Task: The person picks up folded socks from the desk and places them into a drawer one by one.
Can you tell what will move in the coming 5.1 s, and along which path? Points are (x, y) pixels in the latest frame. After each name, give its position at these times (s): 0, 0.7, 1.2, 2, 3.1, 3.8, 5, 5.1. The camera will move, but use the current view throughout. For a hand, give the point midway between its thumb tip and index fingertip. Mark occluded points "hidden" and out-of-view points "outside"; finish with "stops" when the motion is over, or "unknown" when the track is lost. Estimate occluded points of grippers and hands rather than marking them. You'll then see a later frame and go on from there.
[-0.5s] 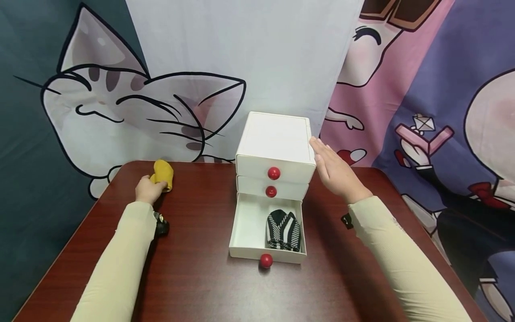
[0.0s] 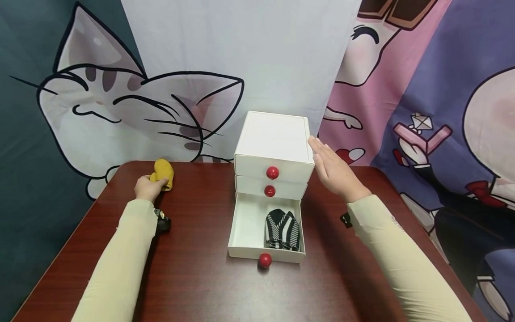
folded yellow socks: (163, 174) (169, 176) (182, 178) (204, 187) (241, 211) (249, 211) (251, 227) (251, 227)
left hand: (156, 178) (159, 181) (172, 181) (194, 193) (232, 219) (240, 218) (252, 241) (257, 250)

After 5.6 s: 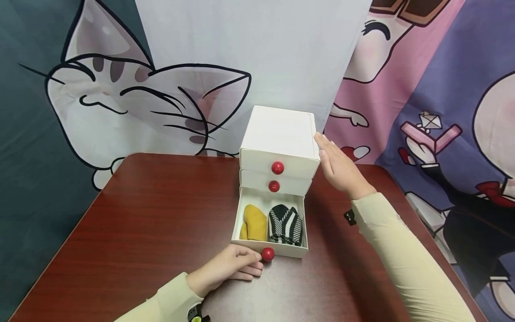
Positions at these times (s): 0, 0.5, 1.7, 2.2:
folded yellow socks: (255, 223) (255, 223) (258, 202) (259, 195)
white drawer with red knob: (270, 228) (270, 226) (272, 214) (272, 207)
left hand: (260, 261) (267, 257) (268, 232) (269, 220)

